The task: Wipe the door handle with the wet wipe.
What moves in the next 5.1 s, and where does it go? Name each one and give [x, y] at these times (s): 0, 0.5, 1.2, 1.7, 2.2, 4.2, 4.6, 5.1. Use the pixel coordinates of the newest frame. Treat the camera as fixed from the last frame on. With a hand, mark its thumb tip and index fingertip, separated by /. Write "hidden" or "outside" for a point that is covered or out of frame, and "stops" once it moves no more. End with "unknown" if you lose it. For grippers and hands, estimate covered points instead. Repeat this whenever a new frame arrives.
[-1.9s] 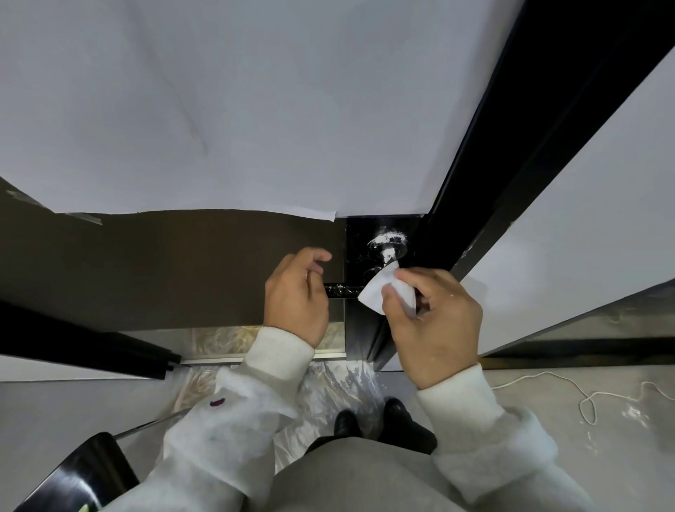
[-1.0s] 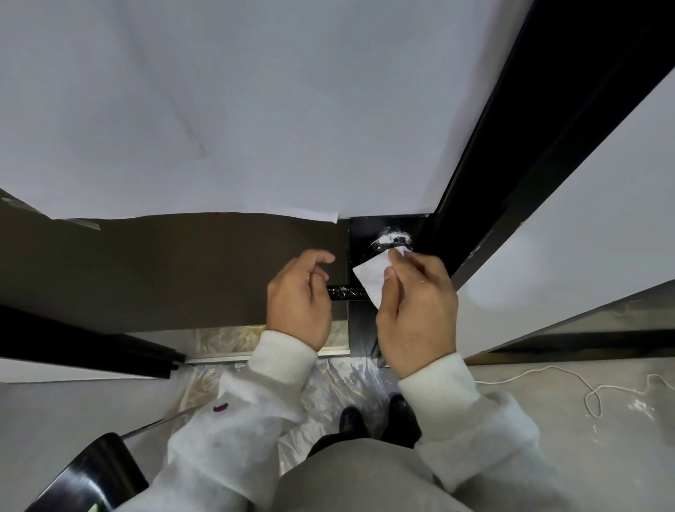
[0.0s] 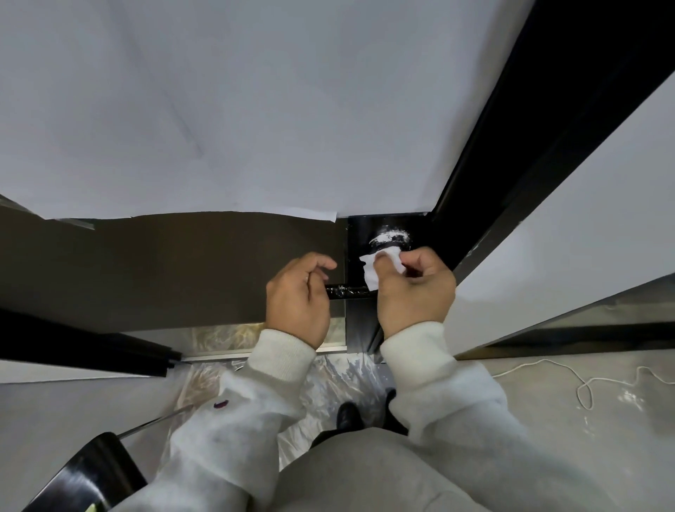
white wet wipe: [381, 266] [392, 257] [385, 262] [390, 273] [401, 268] hidden [356, 240] [402, 242]
left hand: [307, 275]/[334, 265] [304, 273]/[333, 264] [304, 275]/[331, 266] [304, 273]/[331, 265] [388, 267]/[384, 246] unknown
right hand: [384, 251]/[392, 266] [391, 250]/[387, 250] [383, 257]/[395, 275] [404, 265]/[401, 263] [418, 268]/[418, 258] unknown

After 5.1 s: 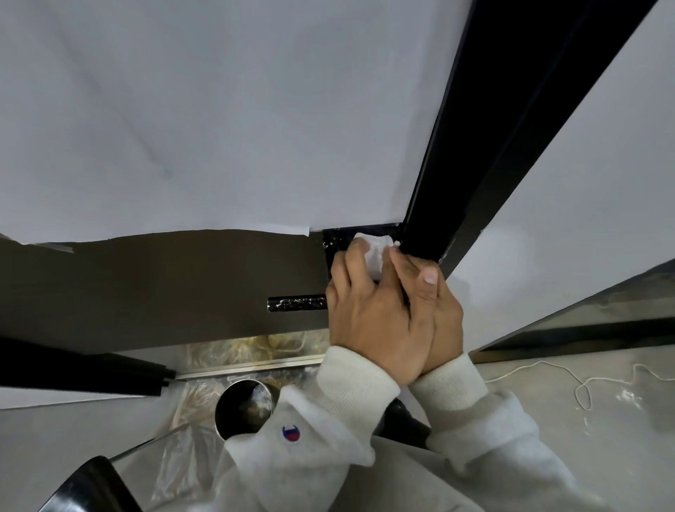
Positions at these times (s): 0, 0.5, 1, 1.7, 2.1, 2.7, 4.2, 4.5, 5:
white wet wipe: [376, 253] [355, 258] [340, 253] [341, 263] [336, 262] [382, 251] [388, 275] [387, 275] [376, 269]
left hand: [424, 267]/[397, 249] [375, 274]/[341, 247] [333, 240]/[317, 248] [339, 239]/[325, 276] [329, 236]/[323, 266] [384, 281]/[382, 255] [364, 273]/[393, 260] [337, 277]/[346, 270] [349, 280]/[358, 270]

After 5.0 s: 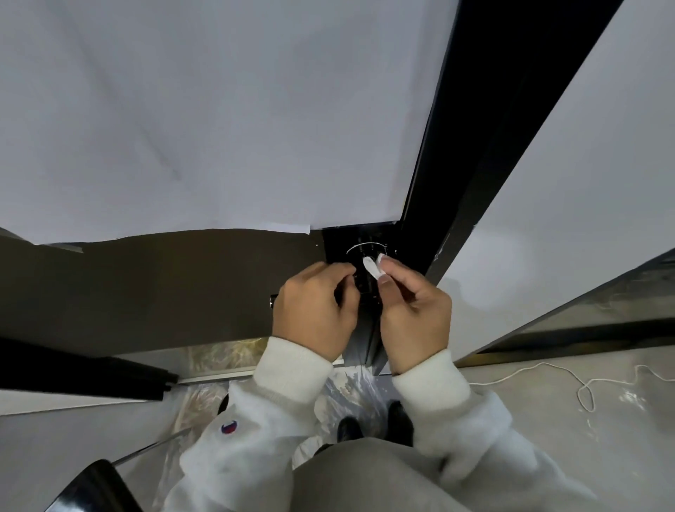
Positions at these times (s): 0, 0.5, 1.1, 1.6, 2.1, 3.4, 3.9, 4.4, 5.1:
white wet wipe: [374, 266] [368, 259] [375, 253] [371, 252] [383, 264] hidden [357, 247] [365, 256] [396, 272]
left hand: [349, 276]/[357, 267] [350, 283]/[360, 266] [336, 263]/[341, 235] [347, 268]/[349, 247] [366, 279]/[384, 251] [356, 264]/[386, 237] [303, 284]/[316, 261] [329, 281]/[338, 276] [342, 286]/[351, 275]
right hand: [381, 278]/[376, 259] [372, 264]/[353, 272] [370, 265]/[384, 248] [369, 263]/[384, 246] [371, 276]/[371, 263] unknown

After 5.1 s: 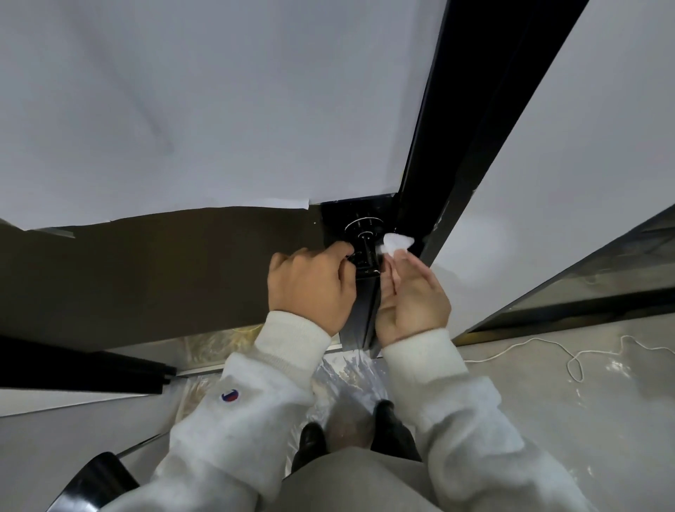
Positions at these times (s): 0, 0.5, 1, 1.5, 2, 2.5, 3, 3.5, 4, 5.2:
white wet wipe: [395, 245] [382, 253] [389, 238] [383, 241] [359, 251] [362, 249] [384, 265] [379, 244] [370, 253] [317, 245]
left hand: [344, 259]/[352, 250] [342, 259]/[349, 255] [342, 258]/[347, 258] [341, 258]/[347, 255] [340, 258]/[339, 235] [327, 244]/[329, 234] [339, 246]/[336, 230] [338, 250]/[334, 237] [338, 249]/[334, 237] [308, 244]/[302, 209]
right hand: [394, 255]/[397, 254] [378, 265]/[374, 254] [384, 232]/[378, 231] [376, 244]/[363, 241] [371, 236]/[352, 250] [347, 241]/[355, 241] [390, 249]/[382, 252] [385, 237]/[377, 241] [376, 253]/[376, 249] [324, 248]/[329, 256]

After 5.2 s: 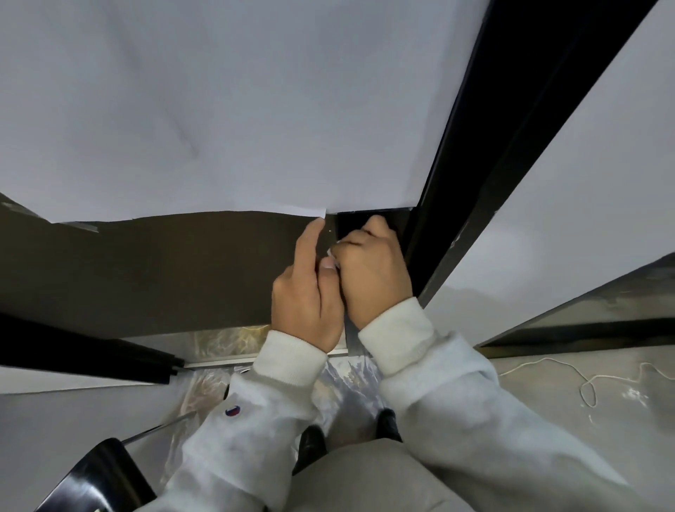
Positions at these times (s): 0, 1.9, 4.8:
white wet wipe: [331, 254] [371, 268] hidden
left hand: [322, 255]/[319, 219] [345, 268]/[339, 231] [325, 302]/[322, 278]
right hand: [337, 258]/[342, 266] [374, 285]/[376, 270] unknown

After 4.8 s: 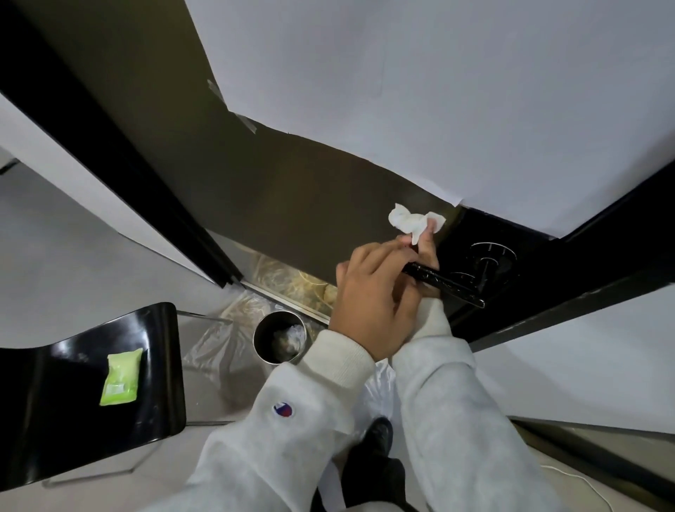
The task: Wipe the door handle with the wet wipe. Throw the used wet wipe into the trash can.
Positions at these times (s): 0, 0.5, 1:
left hand: [411, 283]/[419, 260] [410, 283]/[422, 263] [313, 317]/[305, 330]

